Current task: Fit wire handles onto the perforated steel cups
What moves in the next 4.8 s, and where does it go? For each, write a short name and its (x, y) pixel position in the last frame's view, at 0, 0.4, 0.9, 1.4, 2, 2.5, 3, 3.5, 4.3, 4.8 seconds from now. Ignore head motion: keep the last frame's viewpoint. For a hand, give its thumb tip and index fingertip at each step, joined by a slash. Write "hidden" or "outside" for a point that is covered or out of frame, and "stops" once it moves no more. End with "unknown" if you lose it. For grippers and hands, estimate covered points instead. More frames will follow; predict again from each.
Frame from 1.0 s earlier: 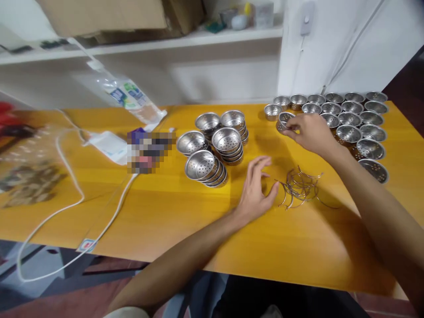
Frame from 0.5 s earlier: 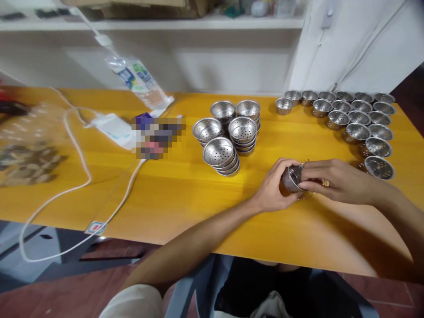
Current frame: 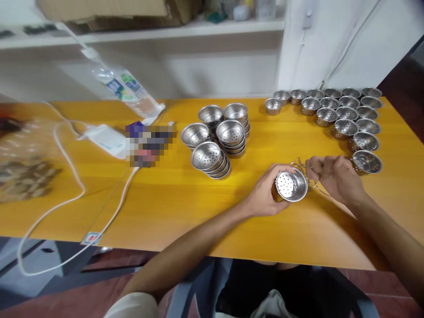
perforated steel cup: (290, 185) (209, 86) (208, 107) stops
perforated steel cup: (273, 106) (273, 106) (273, 106) (271, 106) (273, 118) (276, 125) (274, 140) (235, 97) (238, 103) (236, 103)
curved wire handle: hidden hidden hidden hidden (279, 117) (284, 126) (287, 137) (289, 159) hidden hidden
left hand: (296, 207)/(296, 175) (221, 101)/(209, 94) (218, 107)/(211, 102) (201, 110)/(194, 89) (281, 138)/(290, 106) (290, 152)/(293, 105) (277, 160)/(294, 121) (248, 109)/(238, 101) (238, 111)/(241, 111) (258, 104)/(260, 110)
right hand: (341, 155)/(336, 178) (295, 176)/(298, 178) (305, 165)/(314, 176) (275, 115)/(272, 109) (272, 135)/(270, 135) (274, 146)/(282, 142) (288, 145)/(305, 150) (283, 158)/(288, 162) (313, 118)/(311, 114) (306, 116)/(300, 115)

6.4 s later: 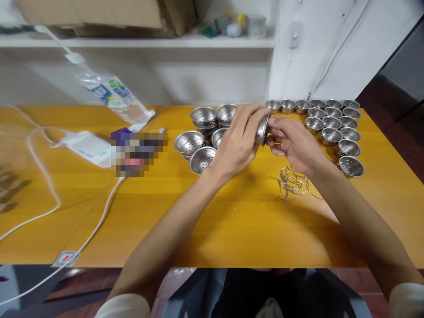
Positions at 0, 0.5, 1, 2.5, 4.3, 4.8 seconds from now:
perforated steel cup: (262, 129) (200, 104) (186, 137) stops
perforated steel cup: (314, 125) (314, 125) (314, 125) (266, 135) (228, 134) (226, 132)
perforated steel cup: (331, 136) (331, 136) (331, 136) (331, 136) (326, 137) (279, 136)
curved wire handle: (268, 129) (280, 133) hidden hidden hidden hidden
left hand: (258, 132)/(273, 110) (214, 125)/(191, 73) (190, 148)/(186, 134) (270, 149)/(272, 116) (243, 141)/(228, 136) (288, 166)/(273, 117)
right hand: (261, 116)/(279, 134) (276, 132)/(297, 148) (291, 144)/(291, 146) (271, 149)/(262, 144) (318, 135)/(320, 130) (290, 142)/(283, 134)

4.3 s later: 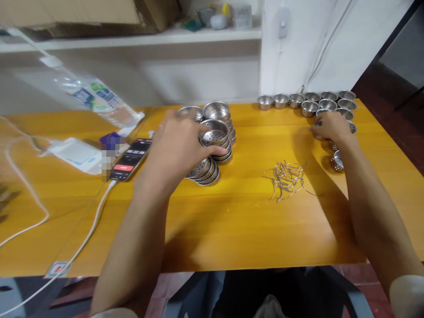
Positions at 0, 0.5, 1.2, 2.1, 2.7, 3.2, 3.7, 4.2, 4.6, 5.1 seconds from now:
perforated steel cup: (321, 131) (269, 133) (250, 129) (256, 138) (151, 124) (166, 130) (163, 132) stops
perforated steel cup: (322, 116) (322, 116) (322, 116) (322, 116) (322, 116) (320, 116) (307, 120) (249, 134) (244, 135) (229, 126)
curved wire handle: hidden hidden (257, 128) (269, 135) (280, 159) hidden hidden hidden hidden hidden
curved wire handle: hidden hidden hidden hidden hidden hidden hidden hidden (255, 127) (274, 104)
left hand: (230, 140)/(215, 135) (279, 164)/(260, 112) (260, 138)/(252, 97) (261, 144)/(269, 117) (172, 137)/(148, 101) (194, 139)/(175, 125) (196, 161)/(159, 81) (269, 158)/(260, 105) (263, 141)/(266, 110) (253, 141)/(235, 104)
right hand: (313, 129)/(315, 123) (281, 138)/(273, 131) (252, 124)/(260, 126) (257, 109)/(286, 130) (276, 153)/(291, 157) (306, 121)/(309, 116) (302, 124)/(297, 115) (269, 149)/(262, 151) (253, 111)/(268, 131) (266, 97)/(288, 124)

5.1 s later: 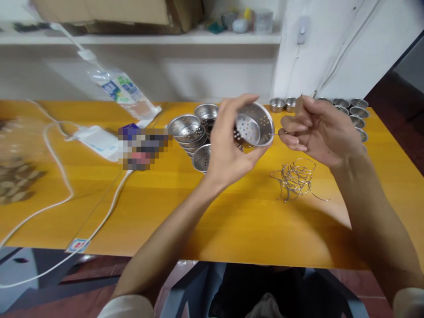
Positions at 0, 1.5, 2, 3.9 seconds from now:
perforated steel cup: (254, 125) (207, 153) (207, 153) hidden
perforated steel cup: hidden (316, 116) (275, 113) hidden
left hand: (270, 141)/(258, 106) (282, 159)/(280, 125) (276, 127)/(286, 90) unknown
right hand: (291, 102)/(306, 127) (309, 129)/(315, 129) (266, 118)/(277, 130) (271, 115)/(269, 113)

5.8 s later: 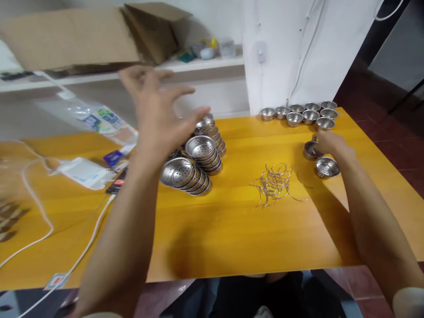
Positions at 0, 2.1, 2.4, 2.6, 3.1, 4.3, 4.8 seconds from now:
perforated steel cup: (327, 168) (327, 168) (319, 159) (276, 165) (248, 154) (219, 164) (166, 164)
curved wire handle: hidden hidden hidden hidden (266, 150) (273, 139) hidden
left hand: (216, 114)/(202, 97) (210, 138)/(203, 125) (254, 162)/(258, 149) (277, 182)/(270, 136) (269, 168)/(265, 140) (241, 184)/(227, 155) (181, 169)/(170, 158)
right hand: (305, 139)/(311, 143) (328, 152)/(326, 147) (328, 151)/(323, 151) (290, 152)/(278, 150) (272, 152)/(265, 154) (287, 120)/(298, 144) (280, 153)/(280, 152)

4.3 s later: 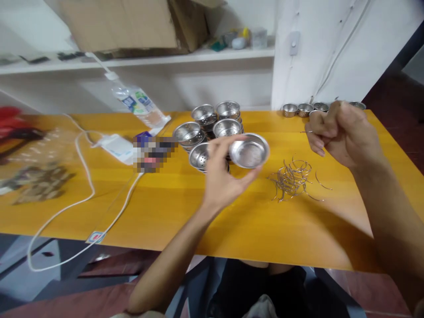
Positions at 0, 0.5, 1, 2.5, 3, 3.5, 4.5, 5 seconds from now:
perforated steel cup: (248, 151) (196, 147) (197, 153) (197, 153) (197, 153) (197, 153) (197, 153) hidden
perforated steel cup: (342, 123) (342, 123) (331, 135) (177, 121) (177, 123) hidden (171, 123) (171, 123)
perforated steel cup: (332, 117) (332, 117) (332, 117) (332, 117) (329, 116) (318, 96) (260, 138) (225, 104)
left hand: (265, 174)/(255, 144) (209, 153)/(199, 142) (221, 167)/(204, 138) (194, 129)/(184, 117) (203, 133)/(184, 124) (243, 123)/(223, 69) (269, 152)/(289, 128) (250, 141)/(251, 97)
right hand: (329, 112)/(332, 139) (301, 150)/(300, 150) (330, 138)/(333, 140) (308, 139)/(312, 142) (324, 130)/(329, 128) (301, 123)/(305, 135) (264, 152)/(279, 160) (328, 96)/(331, 133)

